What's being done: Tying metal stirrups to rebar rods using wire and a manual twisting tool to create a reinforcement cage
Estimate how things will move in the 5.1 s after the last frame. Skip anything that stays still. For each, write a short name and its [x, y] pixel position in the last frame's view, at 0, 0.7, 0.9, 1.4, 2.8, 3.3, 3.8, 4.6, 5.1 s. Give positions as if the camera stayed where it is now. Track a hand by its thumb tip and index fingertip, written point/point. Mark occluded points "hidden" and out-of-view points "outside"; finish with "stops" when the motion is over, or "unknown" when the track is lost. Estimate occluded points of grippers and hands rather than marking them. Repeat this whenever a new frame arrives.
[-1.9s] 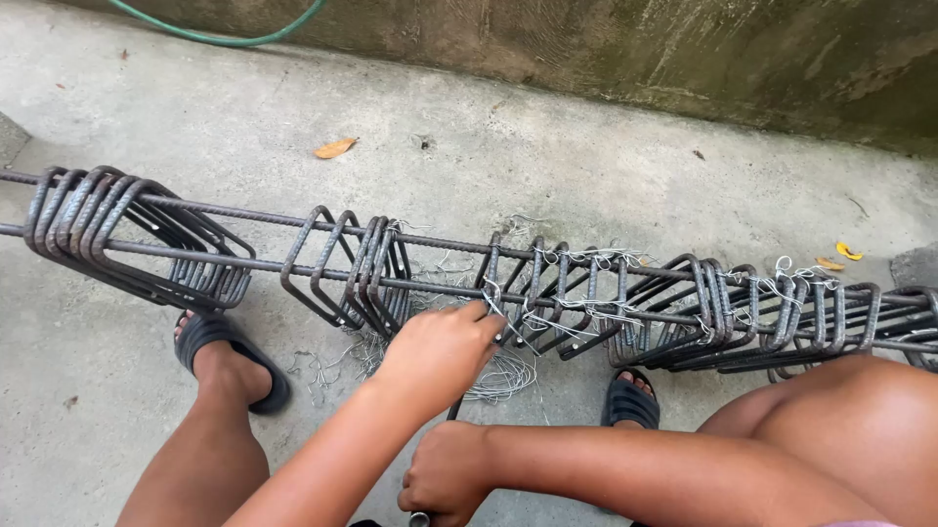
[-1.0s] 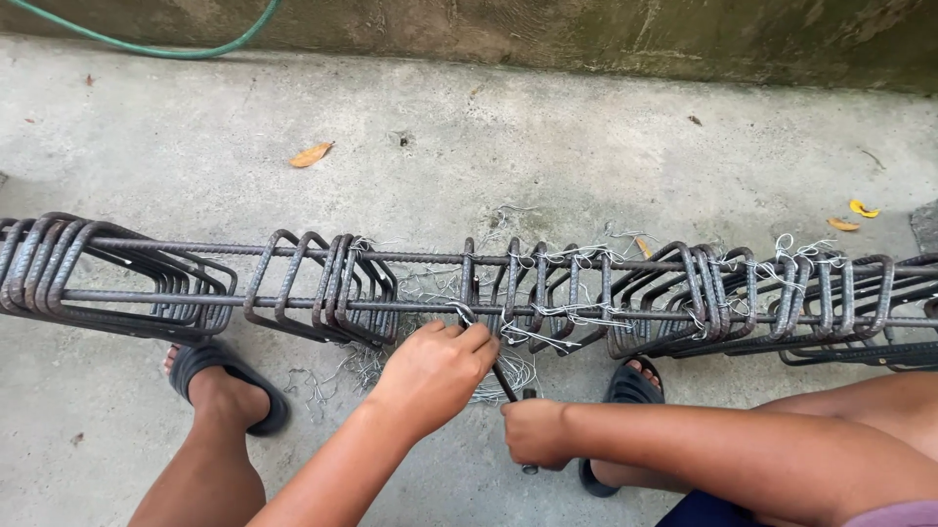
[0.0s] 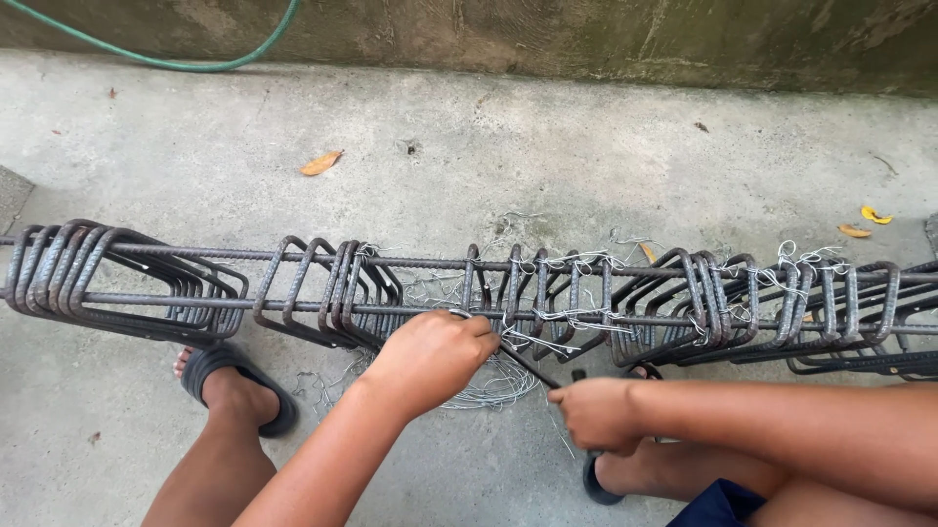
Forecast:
T-handled metal wire-twisting hook tool: [536, 373] [445, 418] [416, 419] [417, 522] [728, 322] [652, 258] [650, 244] [644, 247] [685, 220]
left hand: [470, 349]/[477, 347] [394, 302]/[385, 273] [284, 306]/[272, 293] [298, 338]/[299, 326] [469, 340]/[469, 240] [468, 350]/[480, 248] [472, 353]/[485, 252] [490, 334]/[489, 270] [500, 331]/[483, 267]
right hand: [604, 443]/[613, 435] outside outside outside [685, 394]/[725, 352] [612, 330]/[658, 284] [613, 318]/[650, 266] [608, 303]/[646, 263] [659, 245]/[691, 240]

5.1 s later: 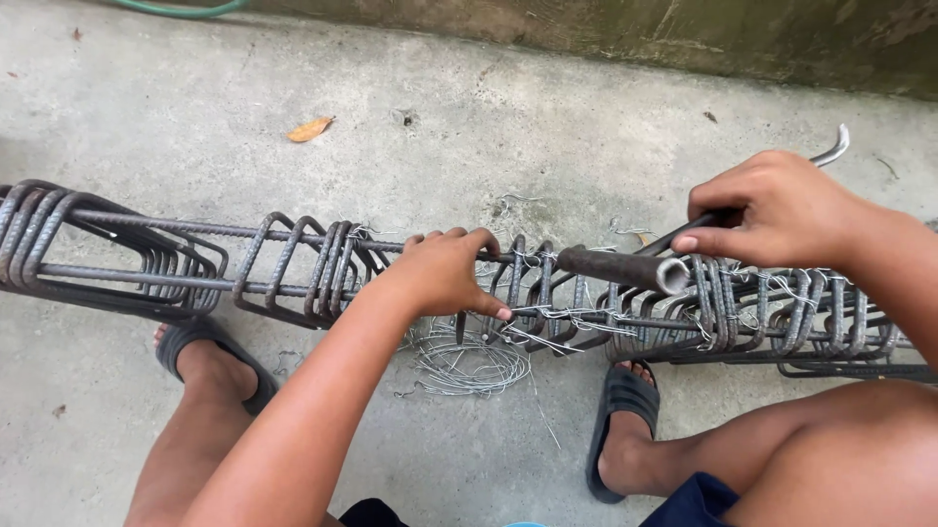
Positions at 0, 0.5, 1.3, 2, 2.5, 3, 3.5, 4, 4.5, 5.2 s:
T-handled metal wire-twisting hook tool: [711, 220] [665, 248] [647, 258] [646, 255] [652, 255] [693, 184] [669, 205] [651, 220] [675, 282] [600, 287]
left hand: [507, 324]/[490, 255] [507, 315]/[493, 249] [513, 316]/[498, 241] [511, 316]/[496, 242] [513, 311]/[499, 236] [512, 311]/[494, 231] [513, 307]/[491, 236] [516, 303]/[493, 233] [519, 283]/[496, 228] [530, 275]/[513, 226]
right hand: [681, 244]/[713, 241] [632, 272]/[669, 272] [609, 280]/[654, 281] [606, 282]/[632, 279] [614, 278]/[645, 282] [652, 181]/[660, 182] [623, 200]/[626, 217] [605, 213]/[608, 233] [653, 324]/[651, 321] [575, 336]/[587, 326]

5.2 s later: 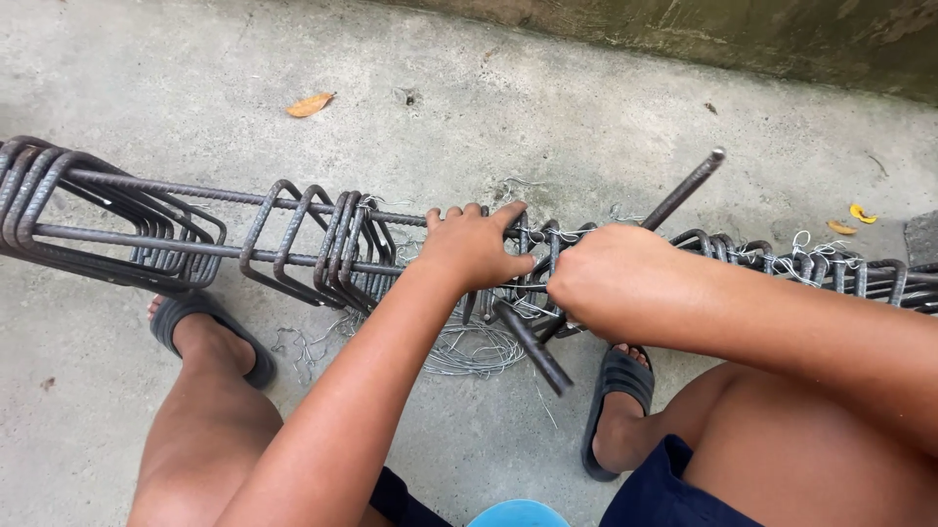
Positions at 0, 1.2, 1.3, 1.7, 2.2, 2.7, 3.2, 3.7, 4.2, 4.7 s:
T-handled metal wire-twisting hook tool: [608, 263] [613, 252] [626, 257] [689, 272] [721, 252] [693, 242] [689, 245] [712, 230] [686, 217] [697, 214]
left hand: [537, 253]/[519, 205] [534, 254]/[519, 206] [532, 254]/[520, 205] [488, 304]/[496, 219] [491, 309]/[490, 219] [496, 303]/[491, 219] [499, 302]/[486, 218] [504, 295]/[487, 215] stops
right hand: [583, 312]/[594, 302] [584, 300]/[602, 289] [594, 313]/[614, 298] [660, 335]/[673, 319] [685, 294]/[722, 270] [637, 292]/[694, 263] [640, 288]/[707, 274] [665, 261]/[712, 262] [641, 239]/[691, 241] [654, 226]/[701, 238]

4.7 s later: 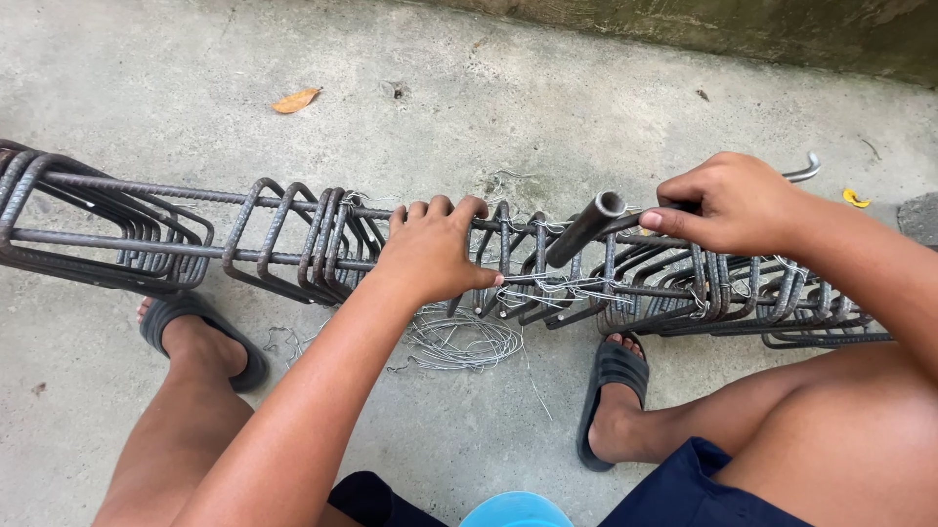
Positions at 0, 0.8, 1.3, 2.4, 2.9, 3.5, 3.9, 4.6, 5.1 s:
T-handled metal wire-twisting hook tool: [692, 205] [686, 223] [696, 209] [652, 233] [651, 236] [651, 230] [634, 220] [605, 223] [602, 223]
left hand: [502, 283]/[479, 210] [499, 279]/[478, 215] [497, 276]/[478, 215] [500, 278]/[481, 215] [499, 276]/[482, 212] [455, 281]/[469, 212] [465, 292]/[477, 209] stops
right hand: [649, 218]/[696, 229] [633, 240]/[681, 250] [646, 216]/[692, 237] [603, 240]/[646, 257] [609, 247]/[646, 255] [600, 249]/[644, 254] [583, 244]/[628, 241] [553, 262]/[596, 246] [552, 251]/[597, 237]

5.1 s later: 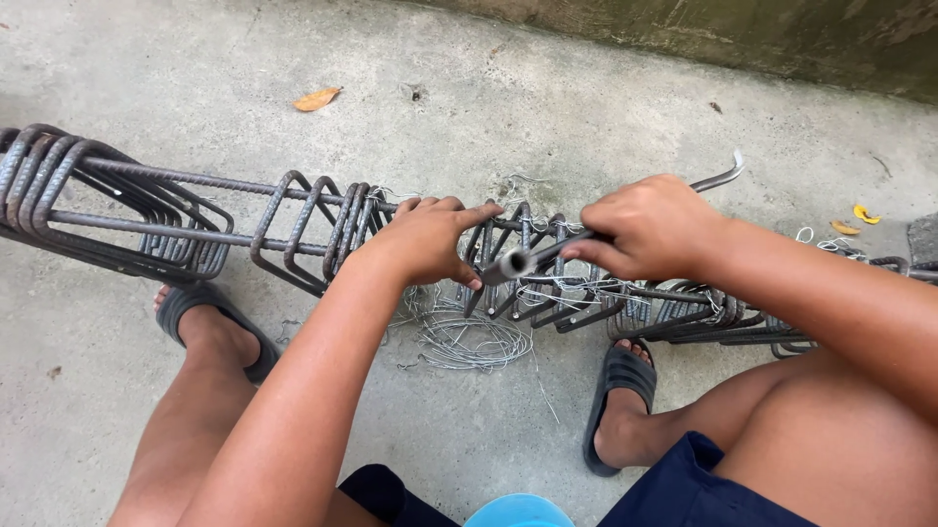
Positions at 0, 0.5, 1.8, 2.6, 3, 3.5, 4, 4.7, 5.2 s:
T-handled metal wire-twisting hook tool: [620, 225] [625, 219] [623, 234] [623, 231] [617, 231] [617, 223] [625, 235] [678, 211] [656, 229]
left hand: [481, 290]/[496, 207] [484, 288]/[495, 206] [485, 288]/[496, 206] [484, 286]/[495, 206] [485, 289]/[496, 207] [482, 288]/[497, 208] [488, 290]/[497, 207] [509, 282]/[494, 200] [505, 275]/[494, 204]
right hand: [570, 252]/[614, 240] [575, 237]/[617, 233] [576, 254]/[621, 252] [578, 254]/[615, 248] [562, 253]/[607, 253] [565, 235]/[614, 245] [573, 263]/[618, 261] [620, 240]/[675, 233] [618, 248]/[655, 249]

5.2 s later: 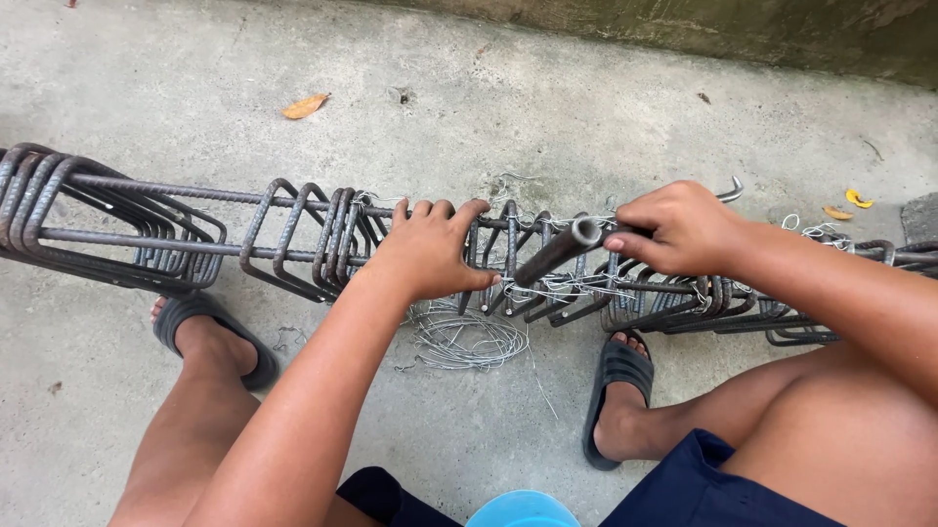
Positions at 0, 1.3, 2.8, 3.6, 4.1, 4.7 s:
T-handled metal wire-twisting hook tool: [645, 222] [614, 239] [614, 232] [617, 232] [632, 204] [698, 199]
left hand: [496, 275]/[483, 204] [488, 282]/[482, 205] [482, 288]/[482, 207] [481, 289]/[482, 207] [486, 291]/[483, 205] [528, 281]/[503, 201]
right hand: [608, 243]/[646, 243] [578, 269]/[610, 247] [575, 253]/[608, 239] [578, 254]/[611, 242] [586, 221]/[625, 223] [643, 223]/[696, 224]

